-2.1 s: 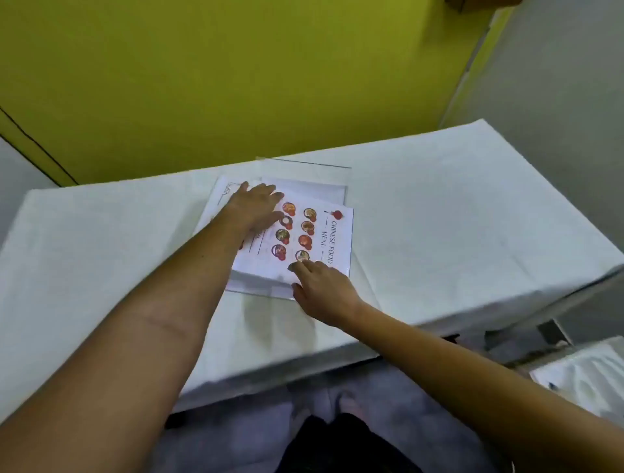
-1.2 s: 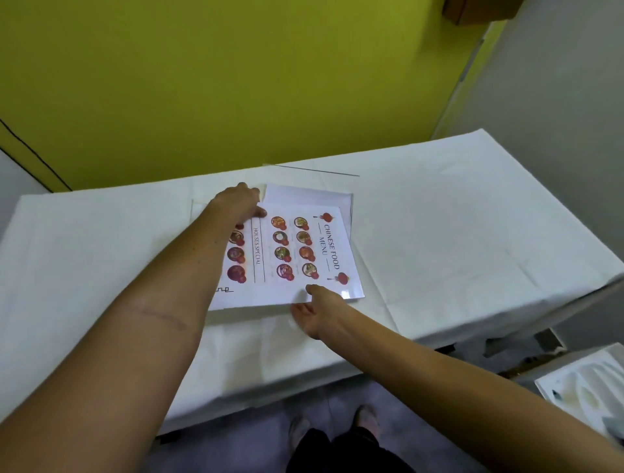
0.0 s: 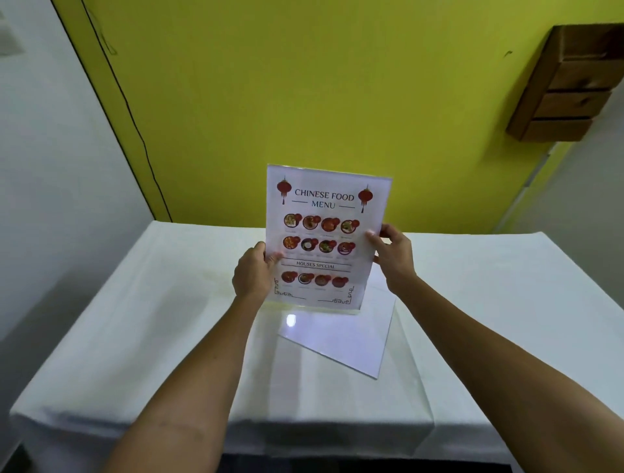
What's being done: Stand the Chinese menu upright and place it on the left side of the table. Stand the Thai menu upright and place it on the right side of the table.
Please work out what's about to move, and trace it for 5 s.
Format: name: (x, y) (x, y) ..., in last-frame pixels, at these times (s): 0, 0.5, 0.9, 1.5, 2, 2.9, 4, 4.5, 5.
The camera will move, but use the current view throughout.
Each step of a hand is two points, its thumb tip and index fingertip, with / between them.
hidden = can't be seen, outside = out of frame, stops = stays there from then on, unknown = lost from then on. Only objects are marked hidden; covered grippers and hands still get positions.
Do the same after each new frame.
Chinese food menu in acrylic stand: (322, 244) (324, 252) (281, 220) (268, 199) stops
Thai food menu in acrylic stand: (343, 318) (343, 318) (343, 318) (343, 318) (343, 318) (343, 318) (359, 295) (391, 267) (408, 226)
left hand: (279, 249)/(264, 260) (302, 282)/(274, 232) (251, 251)/(231, 198) (235, 222)/(227, 181) (239, 223)/(229, 184) (309, 295)/(309, 280) (320, 283)/(314, 266) (322, 256)/(329, 257) (340, 225)/(328, 240)
right hand: (365, 233)/(364, 231) (363, 256)/(392, 218) (324, 228)/(346, 182) (301, 205)/(319, 171) (305, 208)/(313, 186) (351, 316)/(345, 291) (388, 370)/(367, 339) (422, 280)/(419, 269) (426, 216)/(432, 216)

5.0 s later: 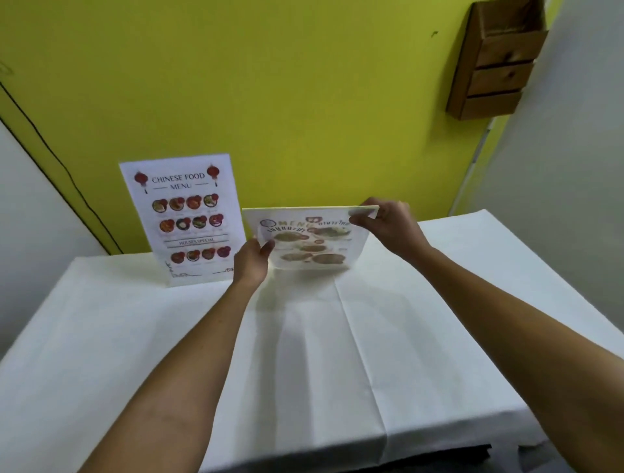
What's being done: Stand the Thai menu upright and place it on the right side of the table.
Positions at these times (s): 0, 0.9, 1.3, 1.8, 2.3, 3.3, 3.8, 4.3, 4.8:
Thai food menu in acrylic stand: (312, 242) (313, 216) (315, 216) (315, 218) (316, 218) (424, 200) (425, 203) (428, 201) (436, 201)
left hand: (270, 238)/(261, 256) (295, 233)/(277, 189) (297, 228)/(277, 185) (301, 238)/(281, 194) (303, 244)/(282, 198) (416, 221)/(404, 177) (417, 223)/(409, 182) (413, 221)/(400, 183) (313, 224)/(299, 191)
right hand: (350, 220)/(355, 220) (351, 227)/(345, 183) (352, 223)/(345, 176) (346, 230)/(350, 183) (344, 234)/(345, 187) (463, 215)/(466, 168) (464, 218)/(470, 175) (463, 218)/(469, 180) (371, 219)/(378, 182)

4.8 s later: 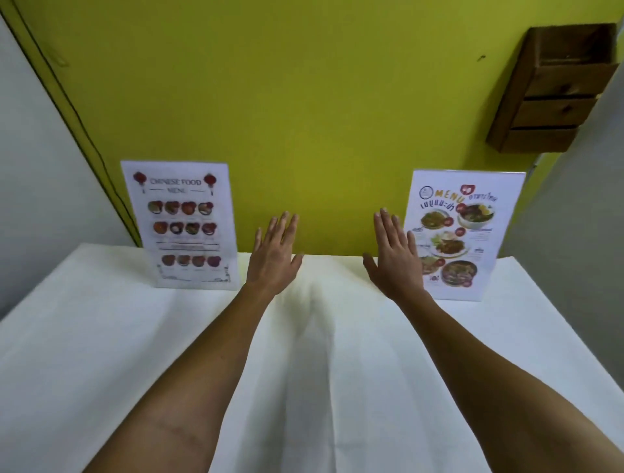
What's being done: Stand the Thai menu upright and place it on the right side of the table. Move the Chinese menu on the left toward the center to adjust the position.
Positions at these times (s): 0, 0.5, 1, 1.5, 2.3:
Chinese food menu in acrylic stand: (184, 228) (184, 228) (184, 228) (184, 226) (110, 225)
left hand: (302, 248)/(292, 211) (190, 252)/(173, 211) (165, 257)/(129, 222) (142, 247)/(131, 199) (67, 244)/(52, 199)
right hand: (366, 252)/(380, 213) (253, 248)/(256, 206) (230, 255)/(228, 206) (214, 249)/(204, 199) (139, 242)/(129, 198)

